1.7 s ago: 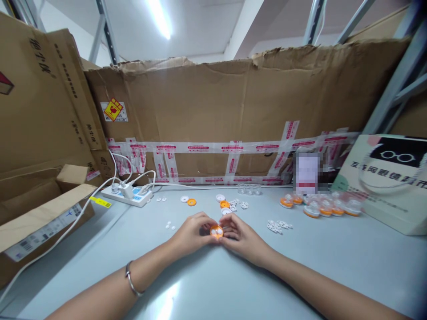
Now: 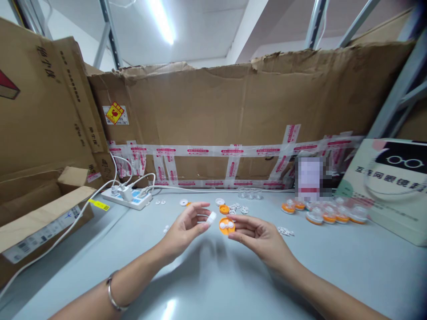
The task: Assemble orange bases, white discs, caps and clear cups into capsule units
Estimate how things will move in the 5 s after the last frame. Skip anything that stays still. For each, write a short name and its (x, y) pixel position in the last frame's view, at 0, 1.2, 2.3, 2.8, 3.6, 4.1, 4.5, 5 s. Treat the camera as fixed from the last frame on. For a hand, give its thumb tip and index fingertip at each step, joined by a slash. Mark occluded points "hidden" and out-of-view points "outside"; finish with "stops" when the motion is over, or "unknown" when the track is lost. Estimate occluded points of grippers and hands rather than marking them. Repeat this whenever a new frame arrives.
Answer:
orange base with white gears: (227, 227) (225, 235) (222, 237) (223, 237) (220, 236) hidden hidden hidden
white round cap: (211, 218) (216, 227) (217, 236) (217, 236) (217, 238) (216, 243) (211, 244) (213, 241)
left hand: (209, 221)/(209, 206) (216, 234)/(221, 219) (215, 241)/(221, 234) (215, 243)/(221, 231) (216, 245)/(219, 232) (215, 250)/(222, 239) (211, 252)/(216, 249) (215, 248)/(220, 240)
right hand: (228, 235)/(225, 217) (225, 244)/(221, 229) (222, 245)/(214, 231) (220, 246)/(216, 231) (222, 236)/(219, 235) (218, 239)/(219, 242) (248, 214)/(249, 217) (268, 230)/(268, 228)

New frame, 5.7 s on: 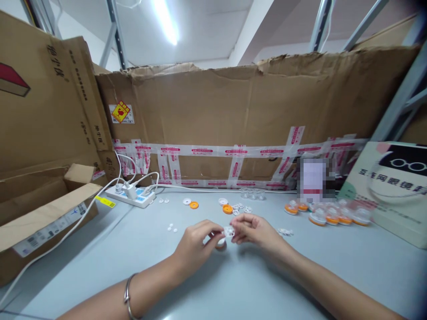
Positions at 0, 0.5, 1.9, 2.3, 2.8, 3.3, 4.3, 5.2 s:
white plastic holder stem: (228, 232) (222, 227) (223, 224) (225, 227) (226, 230) stops
white perforated basket piece: hidden (239, 216) (233, 218) (228, 226) (228, 230) stops
left hand: (223, 233)/(225, 236) (217, 229)/(219, 231) (219, 226)/(219, 229) (222, 231)/(223, 231) (219, 232)/(222, 235) stops
right hand: (232, 221)/(233, 224) (238, 217)/(237, 220) (234, 220)/(231, 215) (229, 229)/(225, 222) (228, 234)/(230, 229) (229, 234)/(230, 228) (230, 236)/(231, 232) (248, 208)/(247, 209)

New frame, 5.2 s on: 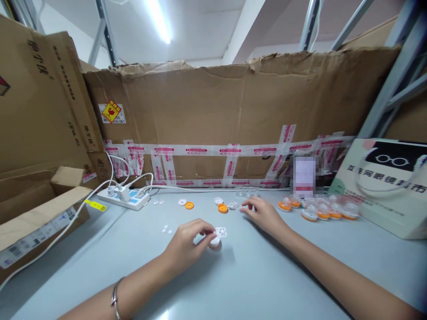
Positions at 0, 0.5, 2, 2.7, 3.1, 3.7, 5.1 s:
white plastic holder stem: (220, 232) (219, 231) (217, 226) (217, 229) (218, 233) (213, 235) (210, 233)
white perforated basket piece: (222, 232) (221, 231) (218, 226) (218, 230) (220, 234) hidden (210, 231)
white perforated basket piece: (243, 209) (242, 215) (225, 221) (219, 229) (221, 232) hidden (210, 232)
left hand: (214, 234)/(216, 236) (211, 233)/(214, 236) (211, 229)/(213, 231) (212, 231)/(214, 235) (213, 235)/(215, 238) (217, 250)/(215, 237) (216, 249)/(212, 239)
right hand: (242, 208)/(241, 208) (238, 207)/(239, 211) (225, 222)/(221, 217) (219, 231)/(216, 225) (219, 235)/(217, 230) (216, 234)/(208, 234) (244, 191)/(242, 185)

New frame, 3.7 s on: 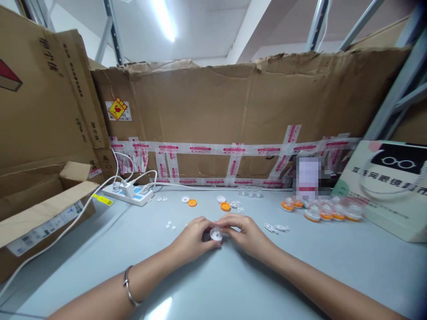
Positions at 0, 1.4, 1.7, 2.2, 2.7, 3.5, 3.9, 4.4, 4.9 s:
orange base with white gears: (216, 239) (215, 237) (213, 230) (210, 229) (215, 230) stops
white round cap: (216, 235) (215, 234) (213, 227) (209, 225) (215, 226) (215, 224) stops
white plastic holder stem: (218, 230) (214, 228) (212, 220) (210, 218) (215, 220) (216, 218) (216, 217) stops
white perforated basket piece: hidden (214, 226) (213, 219) (210, 217) (215, 219) hidden hidden hidden hidden
white perforated basket piece: hidden (215, 227) (213, 220) (210, 218) (216, 220) (217, 217) (217, 216) (215, 215) (214, 214)
clear plastic cup: (260, 192) (260, 192) (260, 192) (258, 192) (230, 196) (217, 214) (217, 214) (214, 213) (212, 212)
left hand: (221, 244)/(219, 233) (220, 243)/(216, 234) (220, 237)/(219, 229) (218, 235)/(209, 222) (221, 236)/(214, 223) (219, 230)/(216, 219) (220, 228)/(216, 220) (219, 227)/(217, 219) (216, 225)/(215, 219)
right hand: (221, 228)/(213, 229) (249, 189)/(246, 183) (259, 195)/(253, 185) (258, 192)/(255, 187) (232, 195)/(229, 187) (219, 219)/(213, 210) (217, 220)/(213, 211) (217, 216)/(216, 209) (216, 212)/(216, 208)

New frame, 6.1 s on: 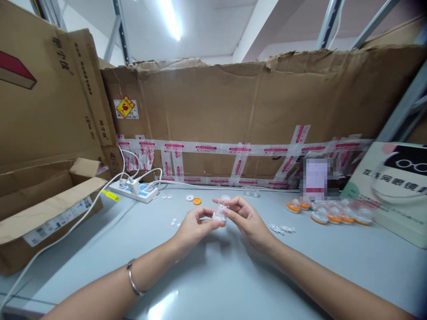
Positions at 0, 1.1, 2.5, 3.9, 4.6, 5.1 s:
orange base with white gears: (219, 222) (218, 223) (215, 220) (306, 219) stops
white round cap: (219, 219) (220, 220) (217, 218) (307, 215) stops
clear plastic cup: (222, 210) (226, 213) (225, 214) (308, 208) stops
small white gear: (164, 196) (164, 196) (164, 196) (163, 197) (192, 217) (220, 236)
left hand: (225, 222)/(221, 217) (227, 225)/(222, 220) (223, 226)/(220, 218) (162, 192)/(168, 190) (216, 228)/(219, 231) (195, 204)/(201, 200)
right hand: (224, 209)/(227, 209) (223, 218)/(217, 212) (220, 218)/(220, 213) (304, 206)/(309, 202) (253, 200)/(254, 203) (239, 216)/(240, 219)

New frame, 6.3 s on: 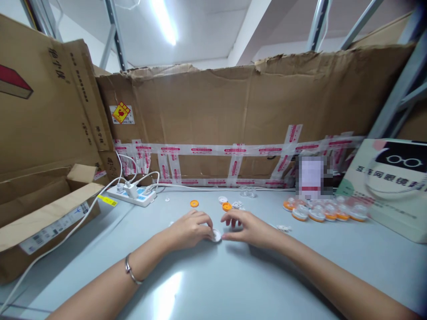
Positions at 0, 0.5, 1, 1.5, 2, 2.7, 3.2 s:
left hand: (210, 234)/(214, 239) (183, 212)/(187, 211) (151, 231)/(153, 228) (159, 222)/(162, 226) (209, 225)/(212, 228) (212, 227)/(214, 229) (214, 230)/(216, 233)
right hand: (223, 238)/(221, 227) (215, 236)/(213, 229) (214, 234)/(212, 227) (215, 235)/(211, 227) stops

